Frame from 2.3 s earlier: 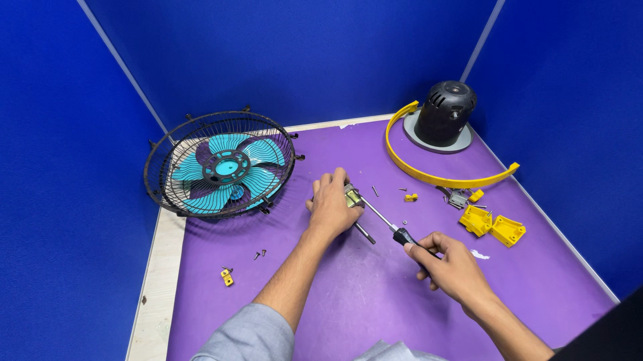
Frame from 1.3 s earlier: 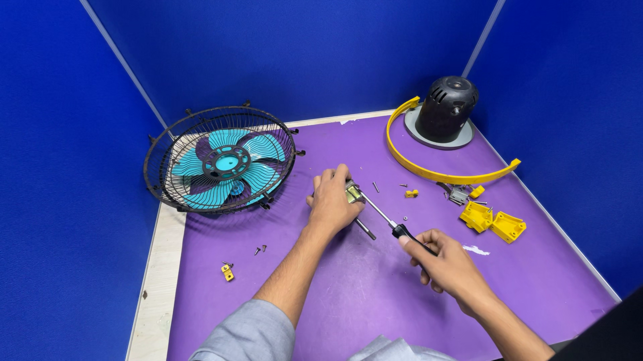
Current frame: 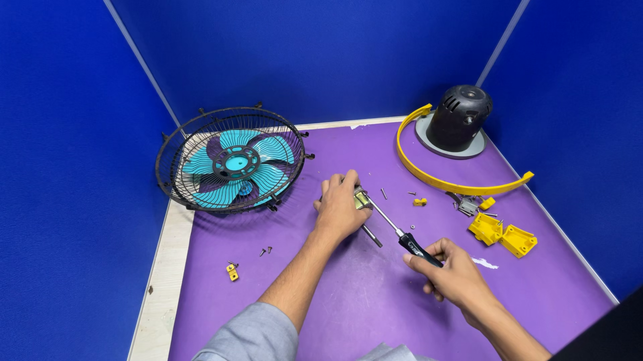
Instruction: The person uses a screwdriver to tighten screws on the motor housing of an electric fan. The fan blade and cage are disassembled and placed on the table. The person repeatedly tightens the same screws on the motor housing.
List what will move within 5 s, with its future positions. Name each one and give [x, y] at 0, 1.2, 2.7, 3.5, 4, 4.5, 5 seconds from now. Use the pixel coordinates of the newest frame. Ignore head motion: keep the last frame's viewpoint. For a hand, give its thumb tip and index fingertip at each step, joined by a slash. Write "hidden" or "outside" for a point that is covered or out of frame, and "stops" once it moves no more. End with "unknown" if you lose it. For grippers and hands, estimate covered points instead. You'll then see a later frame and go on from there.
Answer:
right hand: [406, 256]/[420, 264] [405, 257]/[419, 262] [416, 239]/[413, 255] [417, 240]/[416, 258] [422, 237]/[418, 253] [413, 237]/[409, 253] [410, 237]/[412, 252]

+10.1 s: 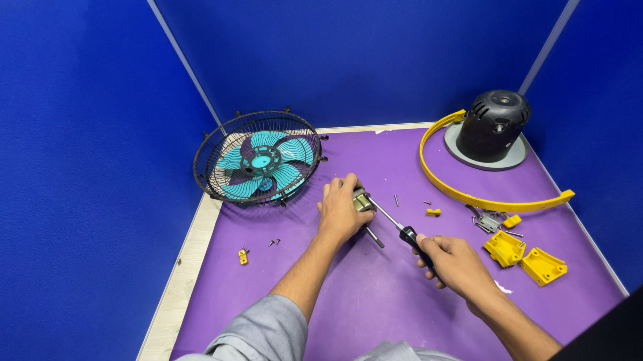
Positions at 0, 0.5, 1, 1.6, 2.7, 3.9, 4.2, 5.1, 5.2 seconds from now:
right hand: [416, 239]/[419, 257] [417, 239]/[421, 261] [410, 245]/[424, 257] [411, 252]/[424, 257] [414, 243]/[418, 258] [411, 251]/[417, 256] [407, 250]/[408, 252] [419, 242]/[409, 250] [420, 241]/[408, 249]

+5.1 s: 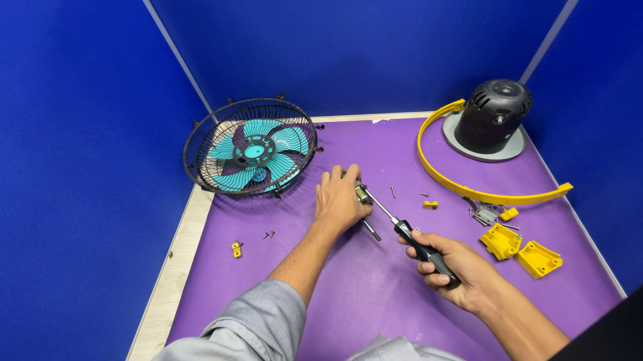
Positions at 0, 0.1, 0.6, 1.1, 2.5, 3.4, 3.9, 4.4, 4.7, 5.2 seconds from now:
black-handled screwdriver: [407, 233] [407, 233] [403, 232] [402, 233] [423, 255] stops
metal fan motor with shaft: [352, 199] [352, 199] [352, 198] [350, 199] [338, 200] [343, 204] stops
small silver nut: [418, 229] [418, 229] [418, 229] [418, 229] [418, 229] [413, 228] [379, 201] [355, 188] hidden hidden
long silver screw: [393, 192] [393, 192] [393, 192] [393, 192] [393, 192] [393, 192] [393, 192] [388, 187] [385, 185] [382, 182]
left hand: [368, 211]/[358, 180] [368, 211]/[359, 180] [368, 209]/[359, 179] [367, 210]/[357, 180] [350, 213]/[318, 195] [357, 219]/[326, 192] [377, 196]/[377, 194] [351, 187]/[349, 188] [340, 174]/[336, 174] [345, 177]/[339, 177]
right hand: [417, 234]/[406, 242] [418, 233]/[405, 241] [405, 243]/[409, 256] [409, 236]/[401, 248] [422, 275]/[428, 249] [413, 228]/[418, 227] [384, 199]/[378, 204] [382, 185]/[379, 186] [380, 189]/[393, 180] [387, 176]/[381, 180]

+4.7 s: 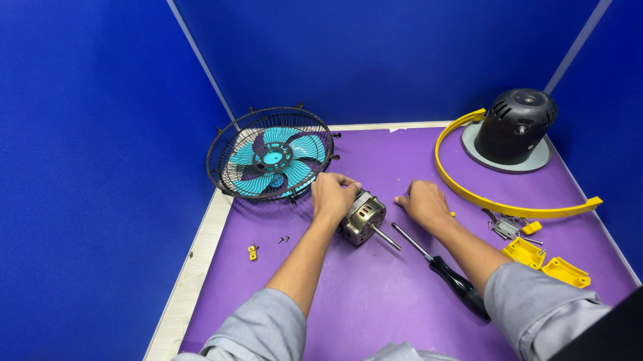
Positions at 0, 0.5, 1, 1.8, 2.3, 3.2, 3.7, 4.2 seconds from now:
black-handled screwdriver: [439, 266] [439, 266] [439, 266] [439, 266] [439, 266] [439, 266] [442, 264] [434, 251]
long silver screw: [403, 195] [400, 192] [379, 199] [373, 197] [374, 197] stops
left hand: [358, 183]/[353, 183] [362, 186]/[357, 186] [364, 187]/[357, 188] [362, 188]/[355, 188] [359, 188]/[358, 187] [381, 215]/[360, 191] [379, 217]/[363, 192] [384, 212]/[364, 192]
right hand: [398, 199]/[411, 191] [405, 186]/[399, 190] [384, 202]/[381, 198] [377, 200]/[378, 198] [376, 198]/[381, 198] [390, 206]/[390, 201] [434, 269]/[445, 260] [429, 257]/[431, 249]

